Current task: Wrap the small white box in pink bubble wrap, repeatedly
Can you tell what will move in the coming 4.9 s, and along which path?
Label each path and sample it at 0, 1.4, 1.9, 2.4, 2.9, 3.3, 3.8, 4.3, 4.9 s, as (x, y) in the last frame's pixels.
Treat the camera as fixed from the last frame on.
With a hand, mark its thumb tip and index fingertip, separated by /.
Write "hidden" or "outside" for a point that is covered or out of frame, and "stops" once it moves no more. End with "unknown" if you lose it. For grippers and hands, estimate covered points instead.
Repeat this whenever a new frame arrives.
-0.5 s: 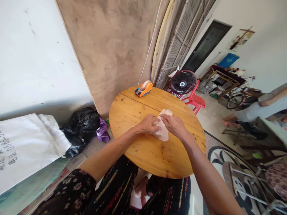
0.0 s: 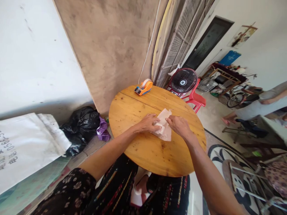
pink bubble wrap sheet: (164, 126) (163, 127) (164, 126) (161, 123) (158, 127) (158, 128) (158, 129) (154, 132) (155, 133)
right hand: (167, 119)/(169, 123) (176, 120)/(172, 118) (173, 119)/(173, 115) (176, 122)/(174, 117) (174, 122)/(172, 118) (173, 121)/(171, 118) (173, 121)/(171, 118) (172, 121)/(171, 118) (173, 123)/(172, 120)

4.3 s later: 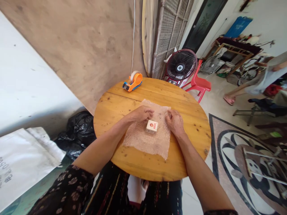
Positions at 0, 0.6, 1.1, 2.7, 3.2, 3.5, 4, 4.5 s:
small white box with red logo: (152, 127) (152, 127) (152, 127) (187, 124) stops
right hand: (168, 116)/(166, 111) (169, 118)/(168, 114) (165, 120)/(164, 118) (185, 127)/(188, 121) (161, 136)/(156, 132) (152, 127)/(153, 114) (153, 127)/(160, 112) (155, 129)/(159, 113)

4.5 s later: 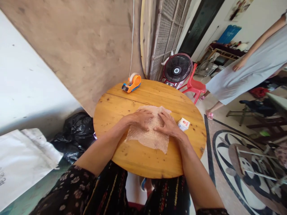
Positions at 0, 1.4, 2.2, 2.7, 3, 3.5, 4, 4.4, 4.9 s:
small white box with red logo: (183, 124) (183, 124) (183, 124) (184, 123) (184, 123) (181, 119) (155, 123) (156, 124) (153, 121)
right hand: (154, 128)/(157, 113) (154, 129)/(155, 116) (158, 126)/(156, 117) (167, 121)/(164, 114) (179, 125)/(182, 116) (176, 124)/(178, 112) (152, 127)/(149, 119) (154, 128)/(150, 119) (151, 126)/(149, 113)

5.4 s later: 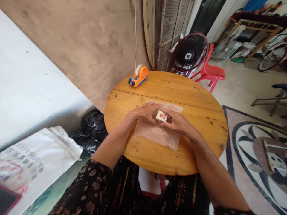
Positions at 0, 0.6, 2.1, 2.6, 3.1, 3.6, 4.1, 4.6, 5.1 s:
right hand: (162, 123)/(159, 112) (170, 115)/(166, 113) (166, 112)/(161, 108) (169, 113)/(163, 104) (169, 113)/(164, 102) (167, 112)/(165, 100) (168, 112)/(163, 104) stops

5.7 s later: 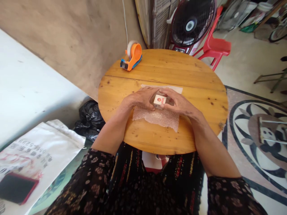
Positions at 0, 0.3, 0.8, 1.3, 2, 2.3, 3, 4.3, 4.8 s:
pink bubble wrap sheet: (158, 111) (158, 111) (158, 112) (163, 113) (162, 108) (163, 106) (164, 108) (164, 101) (163, 101)
left hand: (154, 109)/(162, 92) (154, 107)/(162, 94) (152, 104)/(161, 93) (154, 126)/(162, 105) (155, 110)/(155, 110) (156, 106)/(157, 106) (157, 109)/(156, 110) (161, 100)/(156, 102) (159, 100)/(155, 101)
right hand: (160, 106)/(158, 92) (161, 107)/(157, 91) (161, 107)/(158, 98) (161, 108)/(158, 97) (162, 106)/(158, 96) (163, 104)/(159, 97) (165, 107)/(158, 99) (172, 100)/(171, 101) (171, 98)/(171, 101)

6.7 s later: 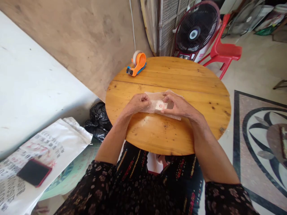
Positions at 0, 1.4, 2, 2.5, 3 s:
left hand: (150, 103)/(148, 104) (150, 102)/(149, 104) (156, 99)/(153, 102) stops

